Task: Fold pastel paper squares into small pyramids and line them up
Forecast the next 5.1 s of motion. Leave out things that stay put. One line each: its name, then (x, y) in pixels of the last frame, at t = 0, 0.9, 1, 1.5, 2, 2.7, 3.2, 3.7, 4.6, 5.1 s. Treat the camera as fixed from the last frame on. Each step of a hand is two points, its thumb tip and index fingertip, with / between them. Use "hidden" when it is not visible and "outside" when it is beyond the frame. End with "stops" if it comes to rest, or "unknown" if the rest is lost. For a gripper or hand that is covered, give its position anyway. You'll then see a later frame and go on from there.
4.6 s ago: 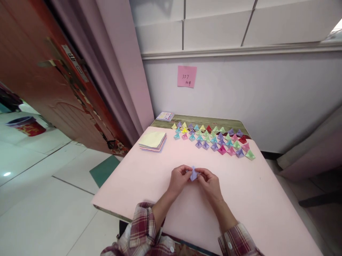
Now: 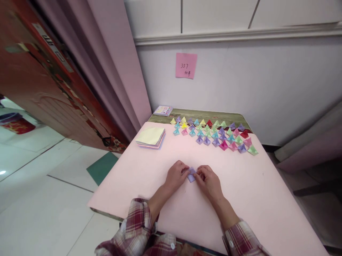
left hand: (189, 171)/(190, 170) (188, 170)/(190, 171) (188, 170)/(190, 171) (188, 174)/(192, 174) (188, 180)/(195, 172) (186, 181)/(194, 176) (185, 179)/(189, 169) (195, 173)/(192, 174) stops
right hand: (195, 174)/(198, 176) (197, 171)/(197, 173) (197, 172)/(195, 171) (196, 173)/(191, 170) (196, 178)/(190, 171) (194, 171)/(197, 170) (194, 175)/(196, 177) (196, 173)/(200, 175) (198, 176)/(199, 166) (201, 175)/(199, 173)

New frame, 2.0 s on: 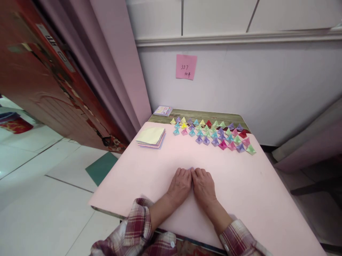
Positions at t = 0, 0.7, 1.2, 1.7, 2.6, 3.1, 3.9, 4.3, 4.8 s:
purple origami paper: (192, 170) (192, 175) (190, 175) (194, 174) (194, 171) (197, 171) (194, 175) (193, 177) (194, 178)
left hand: (188, 179)/(195, 171) (186, 180)/(194, 174) (185, 177)/(189, 168) (196, 172)/(193, 173) (195, 171)/(191, 172) (193, 173)/(195, 172) (190, 177)/(193, 177) (190, 178)/(192, 178) (191, 181)/(196, 176)
right hand: (196, 177)/(190, 170) (194, 170)/(197, 169) (194, 173)/(196, 176) (197, 172)/(200, 174) (198, 174)/(199, 165) (201, 173)/(199, 171) (198, 178)/(196, 178) (197, 180)/(197, 181) (197, 181)/(196, 181)

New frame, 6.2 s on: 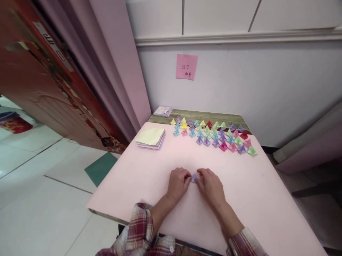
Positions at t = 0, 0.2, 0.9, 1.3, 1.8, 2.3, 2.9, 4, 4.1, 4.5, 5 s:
purple origami paper: (193, 178) (193, 178) (192, 179) (190, 178) (193, 169) (199, 165) (201, 164) (199, 164) (198, 164) (198, 164) (197, 169)
left hand: (190, 178)/(191, 179) (190, 177)/(190, 177) (189, 179)/(189, 178) (186, 173)/(185, 173) (195, 170)/(191, 173) (200, 169)/(198, 175) (201, 169)/(198, 168) (199, 168)/(197, 166) (200, 168)/(197, 166) (200, 167)/(198, 168) (197, 167)/(196, 173)
right hand: (199, 178)/(198, 173) (198, 178)/(196, 175) (195, 177)/(193, 175) (196, 177)/(195, 178) (196, 169)/(195, 171) (203, 164)/(202, 167) (204, 165)/(202, 166) (202, 167)/(200, 167) (202, 167)/(200, 167) (202, 166)/(201, 167) (201, 169)/(196, 165)

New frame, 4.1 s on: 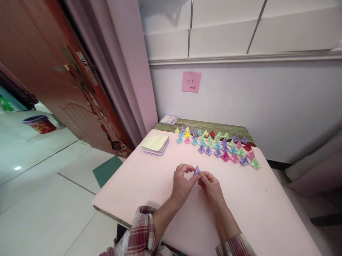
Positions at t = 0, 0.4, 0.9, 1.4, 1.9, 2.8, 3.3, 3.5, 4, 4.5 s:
purple origami paper: (197, 171) (197, 171) (195, 176) stops
left hand: (198, 175)/(196, 173) (198, 174)/(197, 176) (195, 173)/(194, 180) (198, 180)/(192, 174) (198, 179)/(193, 177) (198, 179)/(197, 183) (194, 180)/(198, 183) (194, 180)/(198, 183) (195, 179)/(199, 182) (195, 174)/(197, 179)
right hand: (201, 174)/(199, 175) (201, 174)/(200, 174) (199, 176)/(195, 172) (197, 177)/(198, 176) (197, 176)/(197, 172) (197, 179)/(196, 175) (197, 179)/(195, 176) (198, 180)/(195, 177) (204, 185)/(195, 180) (206, 175)/(202, 172)

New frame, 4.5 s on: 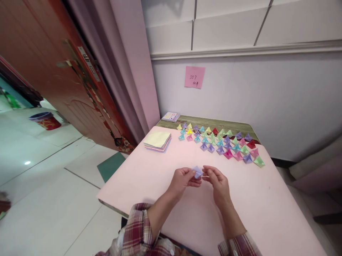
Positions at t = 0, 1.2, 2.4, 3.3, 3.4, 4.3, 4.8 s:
purple origami paper: (197, 173) (196, 173) (199, 172) (190, 178) stops
left hand: (197, 170)/(199, 175) (199, 173)/(197, 173) (200, 173)/(198, 173) (182, 170)/(184, 167) (183, 170)/(186, 168) (187, 173)/(189, 173) (185, 174)/(191, 173)
right hand: (208, 172)/(204, 168) (201, 173)/(199, 173) (202, 174)/(204, 168) (209, 172)/(206, 172) (206, 173)/(205, 173) (200, 178)/(199, 179) (202, 179)/(200, 179)

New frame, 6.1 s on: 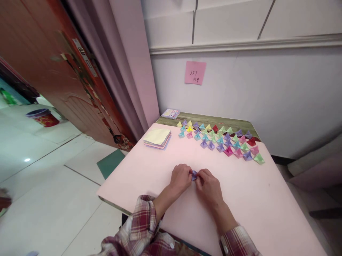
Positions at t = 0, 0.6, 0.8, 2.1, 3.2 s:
purple origami paper: (194, 176) (194, 173) (194, 174) hidden (195, 157)
left hand: (190, 174)/(193, 174) (191, 173)/(192, 175) (192, 173)/(192, 175) (195, 172)/(195, 176) (191, 157)/(193, 159)
right hand: (200, 177)/(196, 178) (197, 175)/(197, 178) (198, 177)/(197, 178) (199, 177)/(197, 178) (210, 170)/(210, 168)

